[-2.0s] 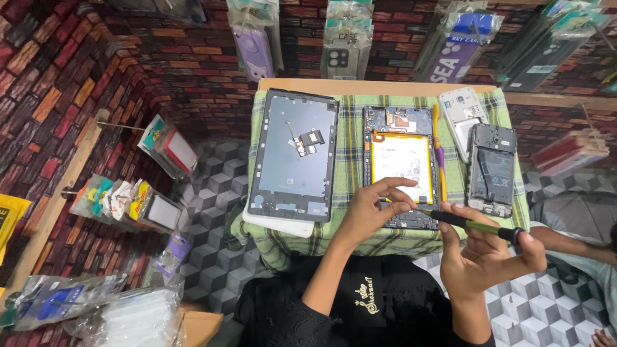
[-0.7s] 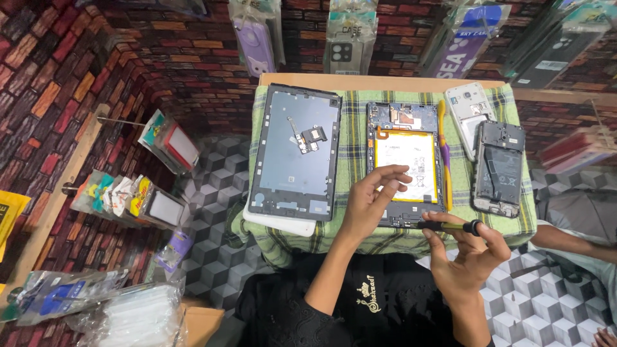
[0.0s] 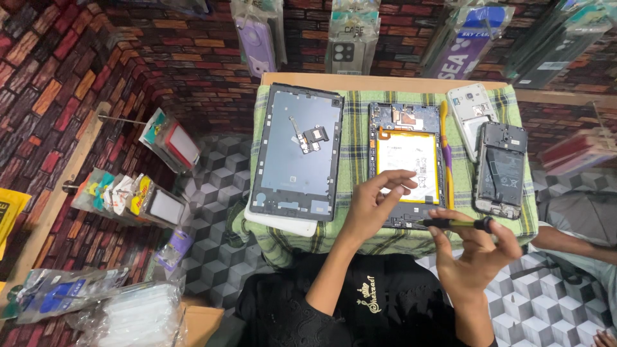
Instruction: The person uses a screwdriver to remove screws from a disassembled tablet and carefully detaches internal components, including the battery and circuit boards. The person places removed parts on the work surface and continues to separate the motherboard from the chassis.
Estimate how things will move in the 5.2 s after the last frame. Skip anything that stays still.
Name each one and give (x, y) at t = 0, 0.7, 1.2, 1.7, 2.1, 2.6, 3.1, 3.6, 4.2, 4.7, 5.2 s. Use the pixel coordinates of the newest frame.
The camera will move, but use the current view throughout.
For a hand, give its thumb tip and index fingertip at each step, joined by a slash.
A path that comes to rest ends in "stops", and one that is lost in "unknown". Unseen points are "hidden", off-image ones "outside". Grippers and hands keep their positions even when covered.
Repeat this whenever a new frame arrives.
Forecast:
black and green screwdriver: (453, 224) (491, 221) (491, 226) (488, 228) (485, 229) (481, 230) (456, 230) (448, 230) (449, 230) (496, 223) (495, 224)
left hand: (402, 192)/(413, 175) (423, 217)/(430, 209) (425, 218)/(427, 210) (426, 221)/(425, 214) (425, 220)/(422, 212) (426, 220)/(425, 207) (410, 191)/(414, 191) (412, 191)/(416, 191) (413, 195)/(419, 193) (417, 215)/(429, 209) (423, 218)/(424, 214)
right hand: (433, 227)/(483, 223) (466, 219)/(535, 229) (467, 219)/(535, 236) (465, 223)/(531, 241) (463, 224)/(526, 240) (460, 226)/(520, 239) (433, 234)/(488, 230) (431, 233)/(477, 227) (432, 233)/(481, 229) (470, 224)/(541, 231) (471, 225)/(544, 233)

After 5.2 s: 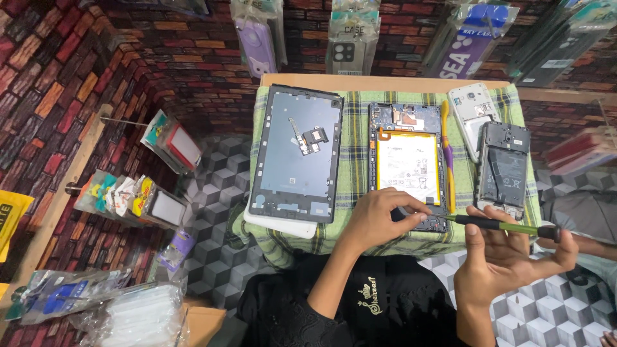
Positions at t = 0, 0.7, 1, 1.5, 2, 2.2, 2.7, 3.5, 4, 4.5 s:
black and green screwdriver: (498, 225) (494, 229) (490, 231) (453, 228) (452, 226) (451, 226) (449, 225) (435, 217) stops
left hand: (425, 219)/(426, 214) (427, 221)/(424, 216) (425, 217)/(424, 203) (414, 194)/(417, 192) (416, 195)/(419, 193) (416, 195)/(419, 193) (417, 195)/(421, 193) (416, 194)/(419, 192) (413, 191)/(417, 190) (411, 191)/(415, 192)
right hand: (474, 226)/(548, 234) (469, 224)/(536, 236) (464, 227)/(530, 239) (437, 234)/(485, 225) (435, 231)/(482, 221) (434, 232)/(481, 221) (434, 232)/(479, 221) (428, 224)/(464, 205) (435, 221)/(464, 206) (422, 222)/(458, 212)

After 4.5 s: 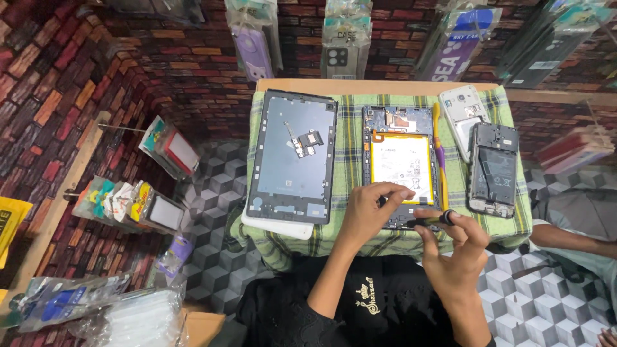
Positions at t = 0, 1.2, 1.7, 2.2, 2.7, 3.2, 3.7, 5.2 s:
black and green screwdriver: (429, 221) (429, 213) (433, 228) (429, 221) (438, 219) (433, 218) (437, 221) (467, 287)
left hand: (407, 192)/(411, 193) (400, 185)/(404, 189) (383, 186)/(394, 191) (364, 183)/(382, 188) (405, 225)/(410, 212) (311, 200)/(306, 193) (329, 208)/(325, 204) (401, 275)/(397, 255)
right hand: (418, 223)/(453, 212) (418, 222)/(455, 204) (410, 225)/(461, 231) (415, 223)/(452, 214) (426, 226)/(469, 214) (416, 224)/(457, 216) (422, 225)/(466, 216) (445, 284)/(519, 297)

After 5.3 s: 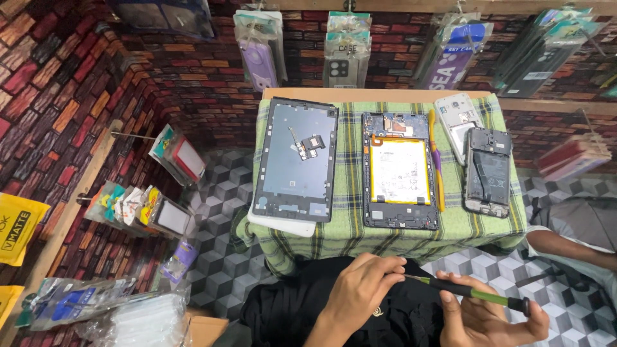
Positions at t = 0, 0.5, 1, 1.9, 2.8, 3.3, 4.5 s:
black and green screwdriver: (469, 291) (460, 293) (463, 298) (461, 302) (455, 303) (451, 239) (413, 229)
left hand: (403, 278)/(400, 260) (400, 283)/(401, 266) (399, 282)/(401, 263) (396, 282)/(406, 265) (402, 289)/(408, 267) (396, 186)/(399, 177) (387, 183)/(401, 179)
right hand: (446, 290)/(519, 298) (439, 295)/(508, 300) (444, 302)/(510, 301) (441, 302)/(518, 315) (440, 304)/(504, 311) (429, 243)/(491, 235) (402, 232)/(439, 224)

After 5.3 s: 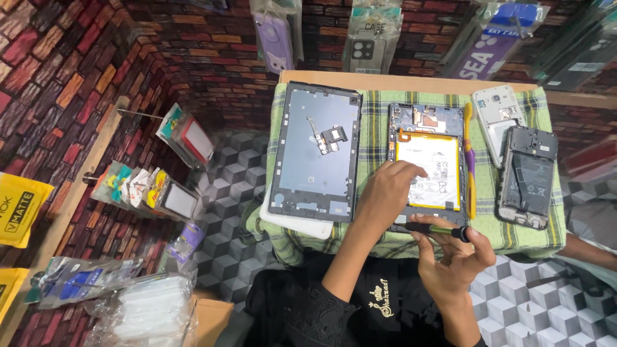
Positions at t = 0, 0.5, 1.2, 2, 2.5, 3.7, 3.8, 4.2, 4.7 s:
black and green screwdriver: (432, 229) (421, 210) (426, 210) (418, 206) (415, 209) (422, 202) (419, 206) (425, 208) (422, 215)
left hand: (406, 179)/(422, 174) (407, 179)/(424, 173) (407, 177)/(422, 171) (412, 186)/(421, 171) (420, 181)/(423, 168) (412, 171)/(421, 166) (415, 173)/(422, 166) (412, 169)/(423, 167) (401, 161)/(412, 145)
right hand: (419, 231)/(460, 227) (412, 218)/(450, 200) (405, 217)/(454, 199) (412, 223)/(439, 203) (399, 215)/(436, 200) (411, 219)/(443, 199) (409, 212)/(449, 196) (410, 212)/(452, 203) (417, 222)/(446, 214)

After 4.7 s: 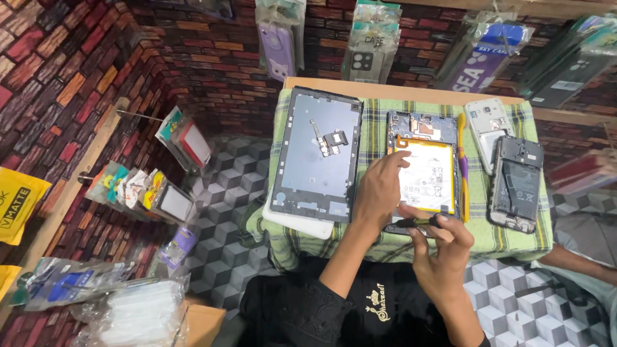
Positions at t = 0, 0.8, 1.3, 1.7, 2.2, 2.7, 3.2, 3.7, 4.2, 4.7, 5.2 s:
black and green screwdriver: (416, 222) (455, 206) (383, 188) (381, 189) (381, 190) (427, 184) (495, 161) (524, 131) (491, 132) (486, 133) (481, 127)
left hand: (396, 169)/(406, 154) (404, 185)/(411, 173) (420, 187)/(412, 180) (421, 189)/(413, 181) (422, 189)/(414, 181) (414, 189)/(415, 177) (405, 187)/(412, 173) stops
right hand: (411, 229)/(439, 220) (428, 209)/(495, 201) (370, 188)/(402, 188) (369, 191)/(400, 192) (371, 192)/(399, 192) (411, 183)/(461, 188) (474, 166)/(548, 170) (499, 142)/(569, 129) (475, 139)/(526, 126) (476, 139)/(519, 126) (478, 132)/(511, 114)

